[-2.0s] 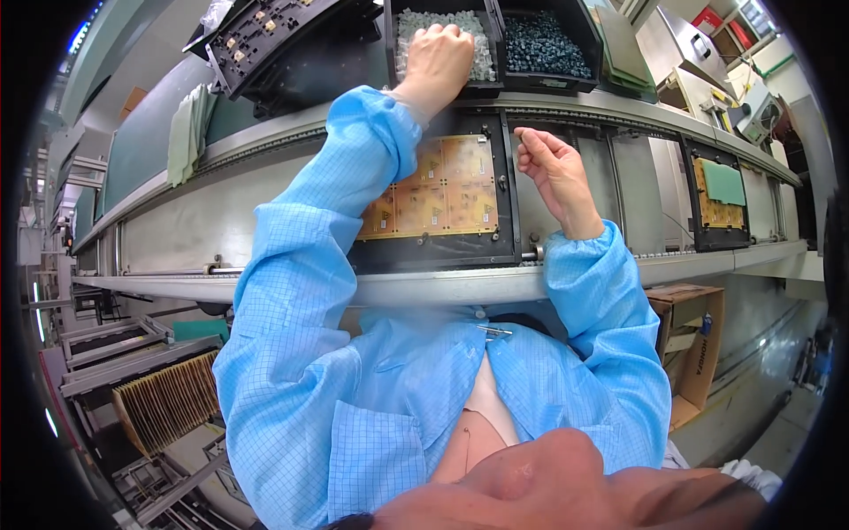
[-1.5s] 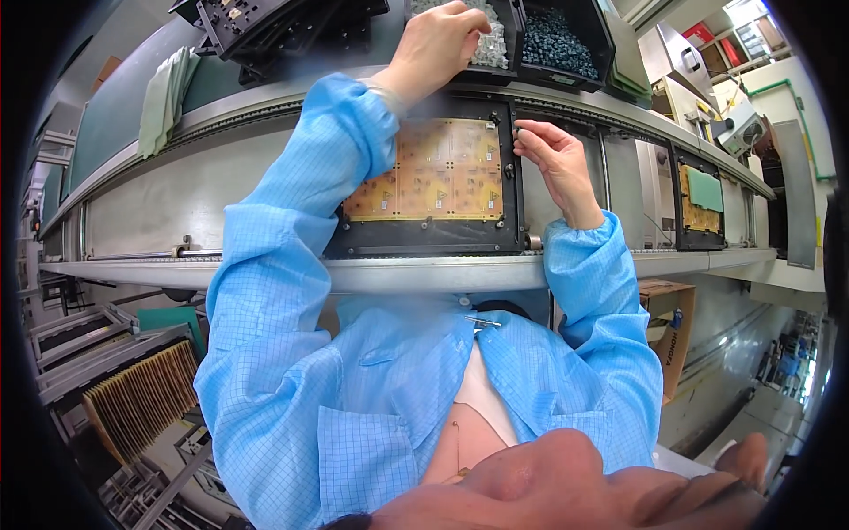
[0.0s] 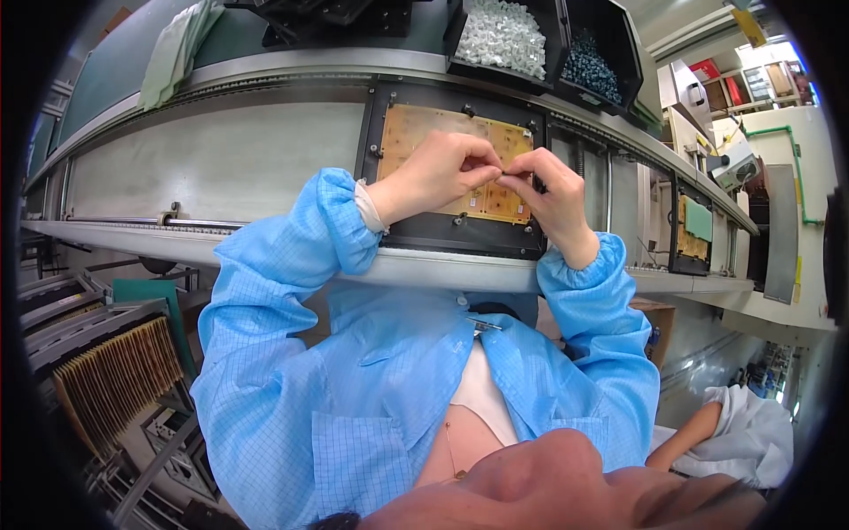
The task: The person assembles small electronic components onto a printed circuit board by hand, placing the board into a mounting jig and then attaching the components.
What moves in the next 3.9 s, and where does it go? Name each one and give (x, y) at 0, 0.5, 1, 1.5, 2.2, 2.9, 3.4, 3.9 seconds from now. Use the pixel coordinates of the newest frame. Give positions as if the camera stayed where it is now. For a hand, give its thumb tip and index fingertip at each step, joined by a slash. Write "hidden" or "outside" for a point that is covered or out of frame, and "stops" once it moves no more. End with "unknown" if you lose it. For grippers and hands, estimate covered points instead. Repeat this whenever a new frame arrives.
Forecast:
small dark capacitor: (504, 174) (538, 149) (529, 143) (530, 141) (543, 143) (551, 132) stops
small white connector: (500, 170) (499, 161) (479, 136) (472, 129) (478, 130) (494, 122) (546, 160) (562, 151)
left hand: (495, 175)/(495, 167) (490, 166)/(495, 158) (471, 139)/(476, 134) (465, 133)/(472, 126) (463, 133)/(471, 125) (461, 128)/(472, 117) (512, 159)/(521, 155) (528, 154)/(538, 149)
right hand: (504, 180)/(513, 168) (544, 155)/(540, 146) (541, 149)/(539, 142) (543, 150)/(539, 138) (553, 151)/(549, 139) (581, 115)/(576, 114) (613, 68)/(617, 65) (582, 117)/(583, 114)

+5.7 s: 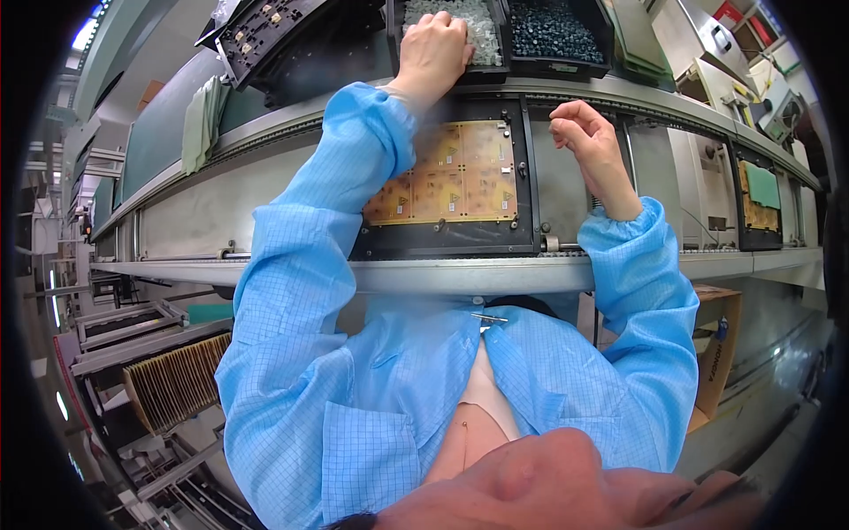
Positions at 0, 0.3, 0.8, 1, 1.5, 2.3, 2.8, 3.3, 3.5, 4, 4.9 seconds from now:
small dark capacitor: (552, 122) (539, 137) (516, 161) (517, 169) (498, 168) (516, 170) stops
small white connector: hidden (471, 33) (458, 50) (453, 57) (436, 80) (475, 126) (466, 118) (496, 126) stops
small dark capacitor: hidden hidden hidden hidden hidden hidden (521, 74) (515, 112) (506, 105) (510, 120) (512, 137)
small white connector: hidden hidden hidden hidden hidden hidden hidden hidden hidden (458, 36) (433, 97)
left hand: (467, 41)/(459, 36) (473, 37)/(469, 31) (491, 39)/(485, 37) (491, 50)/(484, 48) (452, 76)/(445, 71) (471, 129)/(473, 124) (467, 122)/(465, 119) (461, 90)/(458, 90) (451, 47)/(448, 43) (462, 38)/(457, 33) (429, 96)/(437, 88)
right hand: (553, 122)/(551, 118) (554, 150)/(545, 137) (539, 176)/(537, 168) (542, 180)/(539, 173) (534, 180)/(531, 174) (575, 44)/(574, 39) (524, 70)/(527, 74) (524, 115)/(513, 111) (518, 114)/(503, 103) (516, 122)/(506, 117) (519, 138)/(520, 132)

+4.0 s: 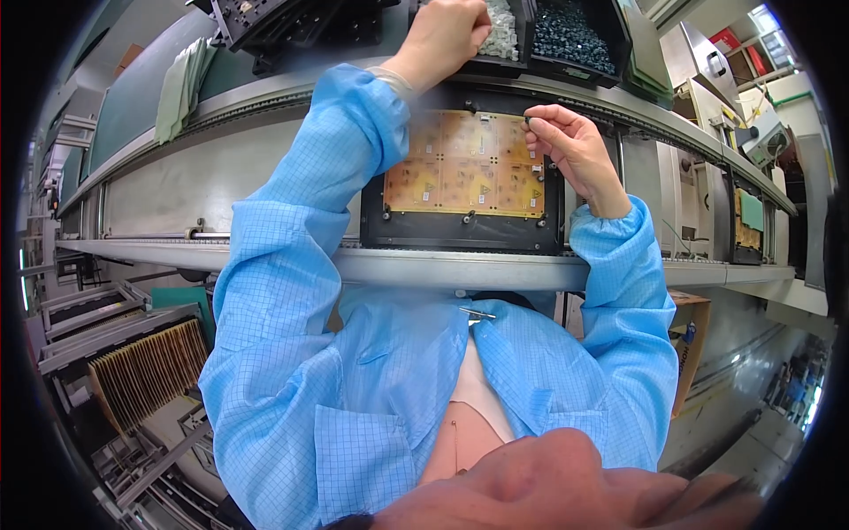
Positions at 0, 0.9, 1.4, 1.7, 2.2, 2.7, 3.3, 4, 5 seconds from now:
small dark capacitor: (528, 119) (528, 131) (531, 132) (545, 134) stops
small white connector: (486, 26) (462, 81) (464, 81) (457, 87) (508, 140) (518, 146) (541, 167) stops
small dark capacitor: hidden hidden hidden hidden hidden (555, 88) (567, 140) (550, 159) (538, 173)
left hand: (485, 28)/(480, 22) (447, 86)/(454, 78) (451, 86)/(459, 78) (452, 92)/(460, 87) (505, 143)/(512, 137) (517, 148)/(524, 143) (492, 89)/(490, 86) (495, 22)/(487, 19) (526, 32)/(529, 31)
right hand: (535, 121)/(524, 115) (530, 136)/(531, 129) (533, 136)/(535, 130) (565, 107)/(567, 101) (600, 54)/(604, 51) (559, 84)/(555, 81) (569, 138)/(562, 139) (556, 159)/(546, 152) (547, 178)/(546, 170)

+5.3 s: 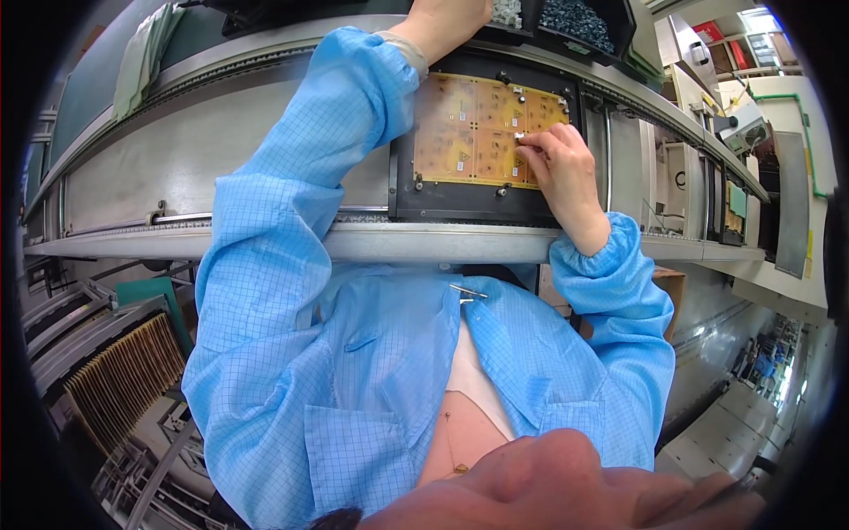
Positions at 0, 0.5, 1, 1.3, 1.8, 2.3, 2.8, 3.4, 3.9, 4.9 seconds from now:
small dark capacitor: (520, 143) (583, 162) stops
small white connector: hidden outside outside outside (560, 53) (507, 83) (508, 84) (505, 81) (509, 79) (514, 102)
small dark capacitor: hidden hidden (604, 3) outside (589, 66) (599, 87) (595, 91) (585, 90) (582, 88) (572, 114)
left hand: outside outside outside outside (531, 54)/(535, 45) (481, 77)/(489, 73) (489, 82)/(489, 79) (482, 77)/(487, 74) (489, 78)/(490, 73) (486, 6)/(486, 2)
right hand: (527, 145)/(530, 139) (597, 35)/(600, 31) (578, 7)/(581, 4) (528, 9)/(530, 0) (534, 64)/(536, 55) (550, 82)/(545, 75) (549, 86)/(543, 79) (544, 86)/(537, 79) (542, 83)/(536, 77) (558, 109)/(538, 94)

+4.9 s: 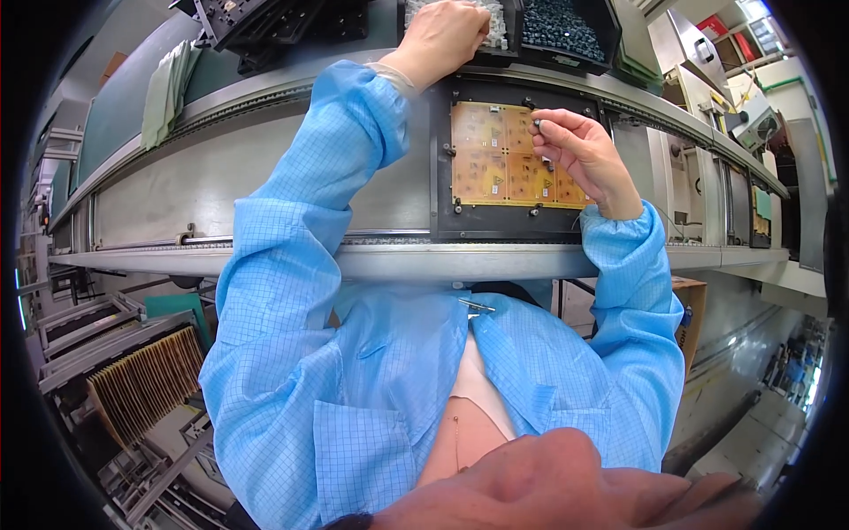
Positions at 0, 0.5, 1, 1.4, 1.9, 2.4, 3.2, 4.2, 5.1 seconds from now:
small dark capacitor: (537, 123) (489, 129) (503, 128) (498, 130) (502, 129) (526, 127) stops
small white connector: hidden (476, 133) (480, 135) (474, 132) (473, 122) (489, 131) (522, 150) (536, 146) (535, 161)
left hand: (479, 32)/(479, 28) (475, 132)/(477, 124) (476, 139)/(481, 133) (474, 136)/(478, 131) (469, 126)/(476, 118) (484, 135)/(490, 127) (506, 151)/(513, 146) (524, 150)/(523, 144) (517, 142)/(514, 135)
right hand: (548, 123)/(530, 111) (524, 129)/(518, 122) (536, 126)/(533, 118) (538, 127)/(534, 119) (539, 129)/(534, 121) (570, 49)/(571, 42) (542, 9)/(540, 11) (534, 29)/(536, 26) (540, 150)/(538, 135)

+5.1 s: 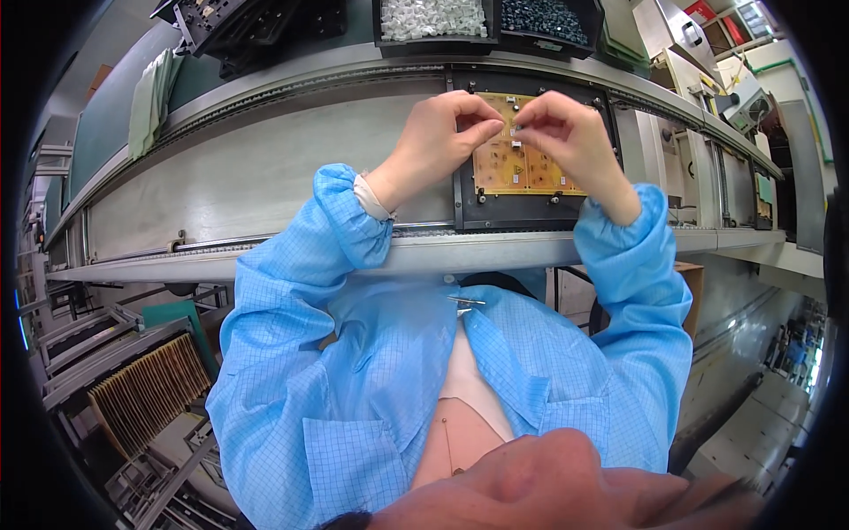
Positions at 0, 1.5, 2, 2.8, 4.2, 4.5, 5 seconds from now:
black jig with yellow circuit board: (539, 146) (539, 146) (539, 146) (539, 146) (495, 128) (467, 143) (446, 150)
small dark capacitor: (516, 129) (532, 150) (530, 153) (535, 148) (432, 146) stops
left hand: (497, 126)/(493, 118) (499, 144)/(494, 137) (496, 145)/(490, 138) (486, 171)/(484, 167) (393, 154)/(391, 151) (366, 174)/(363, 171) (353, 153)/(350, 141)
right hand: (521, 133)/(519, 117) (541, 154)/(543, 140) (543, 153)/(540, 140) (545, 151)/(544, 137) (596, 29)/(596, 10) (605, 81)/(607, 55) (543, 154)/(538, 135)

